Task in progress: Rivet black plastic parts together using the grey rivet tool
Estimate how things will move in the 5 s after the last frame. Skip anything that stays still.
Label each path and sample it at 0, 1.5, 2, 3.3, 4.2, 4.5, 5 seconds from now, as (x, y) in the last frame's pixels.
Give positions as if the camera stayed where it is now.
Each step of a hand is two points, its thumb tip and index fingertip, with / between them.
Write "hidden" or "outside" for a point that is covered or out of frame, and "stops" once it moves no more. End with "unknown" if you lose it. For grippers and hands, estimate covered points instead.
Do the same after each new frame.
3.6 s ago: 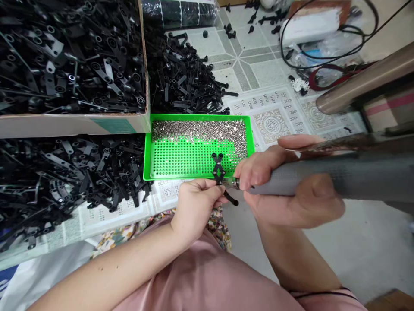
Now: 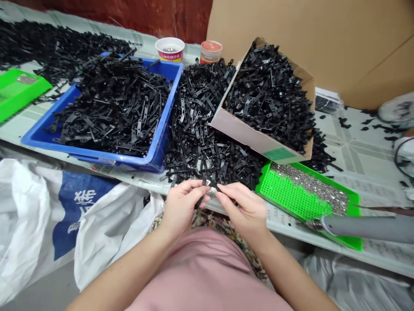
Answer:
black plastic linkage assembly: (208, 187) (203, 202) (210, 206) (235, 215) (243, 204) (253, 185) (264, 196)
left hand: (209, 188)/(209, 188) (198, 198)/(198, 198) (212, 200)/(211, 209) (238, 209)/(237, 221) (249, 203)/(245, 200) (258, 185)/(253, 183) (267, 198)/(262, 193)
right hand: (219, 197)/(214, 187) (213, 200)/(205, 194) (223, 218)/(214, 208) (248, 204)/(237, 203) (293, 132)/(284, 131) (311, 149)/(296, 131) (278, 197)/(277, 177)

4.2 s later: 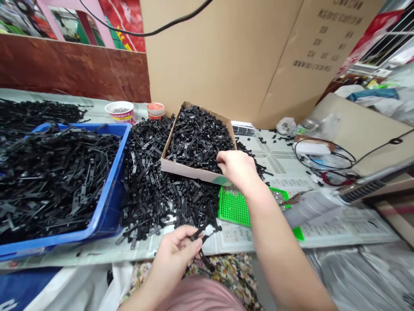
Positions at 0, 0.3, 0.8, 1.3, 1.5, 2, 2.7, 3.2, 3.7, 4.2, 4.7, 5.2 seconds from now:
grey rivet tool: (314, 206) (314, 206) (314, 206) (314, 206) (314, 206) (314, 206) (374, 211) (375, 214) (382, 229) (361, 225) (357, 226) (368, 225)
black plastic linkage assembly: (201, 242) (205, 218) (214, 227) (218, 236) (220, 255) (237, 248) (276, 247) (279, 244) (278, 243) (277, 243) (277, 243) (273, 239)
left hand: (204, 239)/(204, 236) (208, 217)/(205, 216) (217, 227)/(215, 223) (222, 242)/(221, 234) (227, 249)/(224, 238) (242, 237)/(243, 243) (277, 236)/(277, 241) (279, 234)/(279, 240) (277, 232)/(278, 243) (277, 232)/(278, 244) (277, 232)/(277, 244) (273, 229)/(275, 240)
right hand: (222, 164)/(217, 163) (230, 178)/(217, 167) (224, 224)/(217, 206) (223, 230)/(215, 211) (223, 234)/(216, 216) (311, 230)/(323, 217) (348, 211)/(317, 198) (343, 212)/(313, 200) (350, 217)/(331, 204) (356, 213)/(330, 202) (352, 219)/(324, 202) (361, 213)/(328, 196)

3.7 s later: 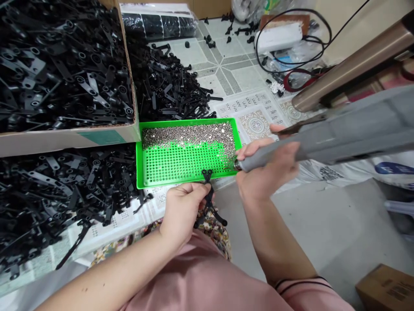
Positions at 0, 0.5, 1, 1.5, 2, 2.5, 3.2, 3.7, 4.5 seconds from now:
grey rivet tool: (330, 140) (286, 151) (267, 158) (293, 150) (310, 99) (307, 127) (273, 142) hidden (304, 88)
black plastic linkage assembly: (210, 197) (208, 198) (208, 199) (206, 194) (208, 190) (208, 187) stops
left hand: (210, 184)/(210, 197) (210, 185)/(209, 198) (209, 184)/(208, 199) (205, 182)/(208, 193) (208, 180)/(209, 190) (207, 177)/(209, 189) (206, 178)/(209, 192) (204, 178)/(208, 194) (206, 184)/(209, 193)
right hand: (294, 143)/(273, 128) (306, 143)/(264, 132) (294, 166)/(250, 137) (316, 143)/(262, 118) (264, 121)/(252, 113) (292, 124)/(271, 113) (276, 142)/(253, 127) (253, 179)/(226, 145) (247, 119)/(243, 109)

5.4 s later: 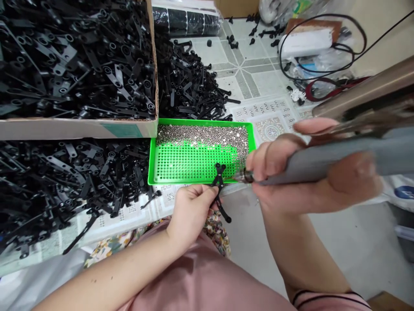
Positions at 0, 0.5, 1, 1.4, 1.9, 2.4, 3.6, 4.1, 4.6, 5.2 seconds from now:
grey rivet tool: (343, 157) (319, 169) (345, 179) (362, 109) (363, 118) (341, 165) hidden hidden hidden hidden
black plastic linkage assembly: (219, 188) (218, 188) (218, 191) (220, 185) (220, 184) (219, 180) (208, 193) hidden hidden hidden
left hand: (217, 187)/(219, 205) (217, 187)/(217, 206) (216, 186)/(216, 206) (224, 196)/(218, 198) (222, 195)/(218, 196) (223, 189)/(222, 198) (200, 211)/(200, 218) (35, 297)/(24, 283) (70, 260)/(80, 260) (20, 268)/(34, 244)
right hand: (366, 146)/(313, 127) (310, 178)/(272, 146) (290, 184)/(261, 152) (290, 128)/(278, 117) (290, 133)/(278, 123) (354, 163)/(302, 139) unknown

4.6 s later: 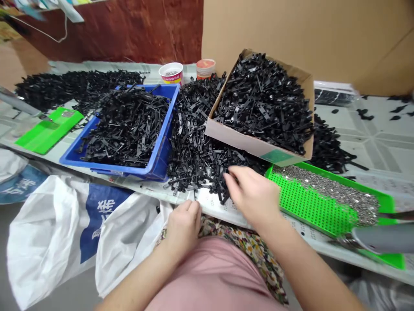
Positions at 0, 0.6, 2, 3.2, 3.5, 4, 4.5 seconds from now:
black plastic linkage assembly: hidden (207, 185) (213, 201) (215, 195) (222, 197) (235, 207) (242, 195)
left hand: (200, 209)/(199, 214) (209, 196)/(205, 188) (216, 199)/(217, 202) (221, 198)/(222, 203) (226, 199)/(224, 203) (238, 205)/(236, 204) (247, 189)/(240, 188)

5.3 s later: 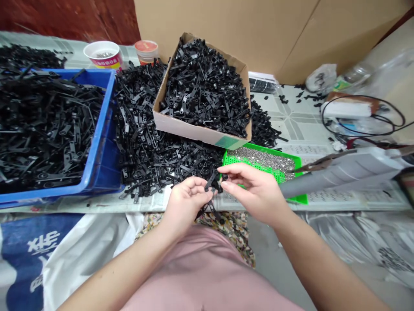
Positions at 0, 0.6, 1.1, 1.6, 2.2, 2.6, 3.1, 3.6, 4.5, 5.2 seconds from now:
grey rivet tool: (343, 171) (343, 171) (353, 172) outside outside outside outside (401, 181) (392, 186) outside
black plastic linkage assembly: (212, 190) (221, 215) (245, 209) (277, 208) (278, 207) (277, 207) (277, 206) (278, 206) (279, 206) (278, 198)
left hand: (216, 193)/(210, 188) (229, 208)/(227, 200) (250, 202)/(249, 206) (281, 199)/(280, 202) (282, 199)/(278, 200) (282, 199)/(276, 199) (280, 197)/(278, 204) (281, 196)/(279, 206) (282, 195)/(281, 205) (282, 191)/(278, 199)
right hand: (223, 183)/(218, 172) (223, 193)/(216, 183) (298, 189)/(300, 177) (380, 180)/(355, 166) (370, 184)/(355, 171) (372, 187)/(359, 174) (387, 182)/(372, 176) (391, 179)/(361, 167) (354, 188)/(329, 172) (358, 171)/(347, 163)

